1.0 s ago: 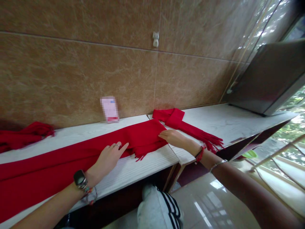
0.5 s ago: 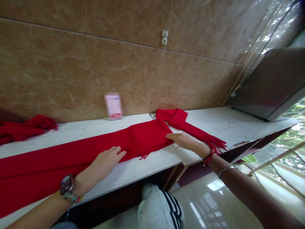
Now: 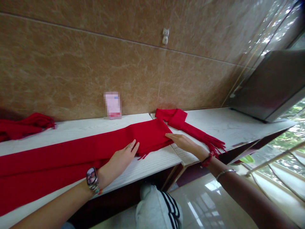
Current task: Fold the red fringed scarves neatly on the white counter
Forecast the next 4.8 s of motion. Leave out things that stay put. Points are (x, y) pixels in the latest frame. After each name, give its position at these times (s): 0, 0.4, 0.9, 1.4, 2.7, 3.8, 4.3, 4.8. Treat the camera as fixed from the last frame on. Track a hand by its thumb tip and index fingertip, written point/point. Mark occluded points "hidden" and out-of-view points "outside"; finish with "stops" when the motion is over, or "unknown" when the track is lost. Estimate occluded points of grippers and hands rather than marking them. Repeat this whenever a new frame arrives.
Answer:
long red fringed scarf: (86, 152) (84, 151) (84, 153) (85, 154) (95, 152) (90, 151) stops
left hand: (125, 153)/(138, 145) (122, 157)/(134, 150) (128, 152)/(136, 149) (136, 154)/(145, 150) (142, 141)/(135, 131) (138, 144)/(135, 133) (134, 139)/(131, 129) (139, 142)/(137, 131)
right hand: (177, 140)/(165, 136) (175, 141)/(165, 137) (171, 141)/(162, 138) (166, 140)/(160, 136) (157, 125)/(155, 121) (161, 132)/(159, 128) (141, 132)/(138, 126) (154, 125)/(152, 117)

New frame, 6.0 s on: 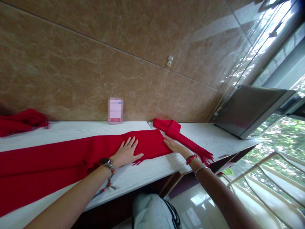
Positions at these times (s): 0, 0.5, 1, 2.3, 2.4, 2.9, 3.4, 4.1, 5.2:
right hand: (164, 141)/(162, 136) (156, 138)/(154, 134) (146, 140)/(143, 133) (143, 140)/(142, 133) (142, 143)/(140, 136) (119, 153)/(115, 141) (111, 162)/(106, 153) (125, 151)/(120, 146) (139, 154)/(137, 154)

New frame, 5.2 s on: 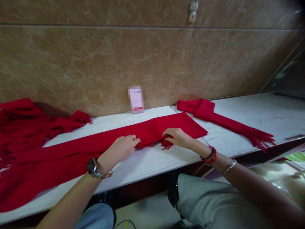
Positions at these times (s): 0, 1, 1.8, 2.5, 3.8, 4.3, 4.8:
long red fringed scarf: (122, 138) (120, 140) (120, 142) (120, 142) (132, 143) (126, 145) (131, 144)
left hand: (136, 146)/(140, 142) (141, 145)/(150, 142) (157, 144)/(160, 144) (153, 146)/(166, 141) (35, 177)/(32, 169) unknown
right hand: (165, 138)/(163, 138) (171, 139)/(167, 141) (176, 138)/(176, 139) (194, 134)/(190, 138) (100, 159)/(97, 150) (86, 164)/(82, 154) (90, 160)/(81, 155)

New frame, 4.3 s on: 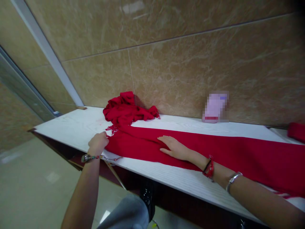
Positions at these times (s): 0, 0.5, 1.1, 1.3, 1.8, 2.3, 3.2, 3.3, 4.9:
right hand: (160, 149)/(157, 139) (163, 147)/(157, 140) (163, 147)/(157, 142) (163, 147)/(157, 142) (163, 148)/(157, 141) (165, 146)/(161, 137) (162, 151)/(156, 149) (161, 152)/(154, 149) (166, 165)/(154, 161)

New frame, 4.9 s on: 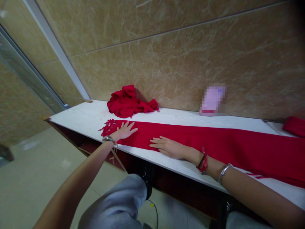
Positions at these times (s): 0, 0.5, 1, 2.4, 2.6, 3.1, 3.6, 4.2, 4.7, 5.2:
long red fringed scarf: (196, 142) (200, 141) (198, 140) (197, 140) (197, 140) (196, 140) (192, 139) (190, 139) (190, 140) (186, 138)
left hand: (137, 131)/(134, 124) (139, 125)/(137, 120) (170, 145)/(173, 144) (191, 150)/(192, 137) (207, 149)/(207, 137) (202, 141)/(199, 130) (194, 134)/(188, 125) (175, 132)/(171, 124) (162, 128)/(158, 121) unknown
right hand: (158, 150)/(149, 146) (188, 153)/(180, 142) (216, 158)/(200, 148) (251, 169)/(237, 155) (250, 170)/(234, 160) (232, 166)/(220, 151) (206, 138)/(202, 126) (188, 134)/(189, 124) (189, 134)/(192, 126) (216, 136)/(213, 130)

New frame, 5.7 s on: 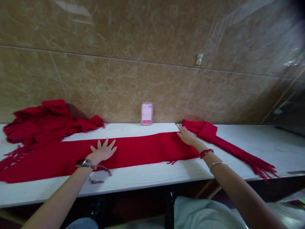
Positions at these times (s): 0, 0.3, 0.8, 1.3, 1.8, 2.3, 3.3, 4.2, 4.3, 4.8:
left hand: (120, 145)/(121, 138) (137, 144)/(136, 138) (141, 149)/(141, 141) (140, 159)/(140, 148) (125, 155)/(127, 147) (108, 157)/(107, 148) (114, 162)/(119, 162) (118, 164)/(120, 165) stops
right hand: (177, 134)/(176, 128) (166, 139)/(163, 135) (170, 138)/(169, 130) (152, 156)/(151, 146) (137, 159)/(136, 148) (120, 163)/(120, 151) (132, 161)/(128, 161) (130, 163)/(129, 164) (130, 162)/(129, 164) (130, 170)/(125, 168)

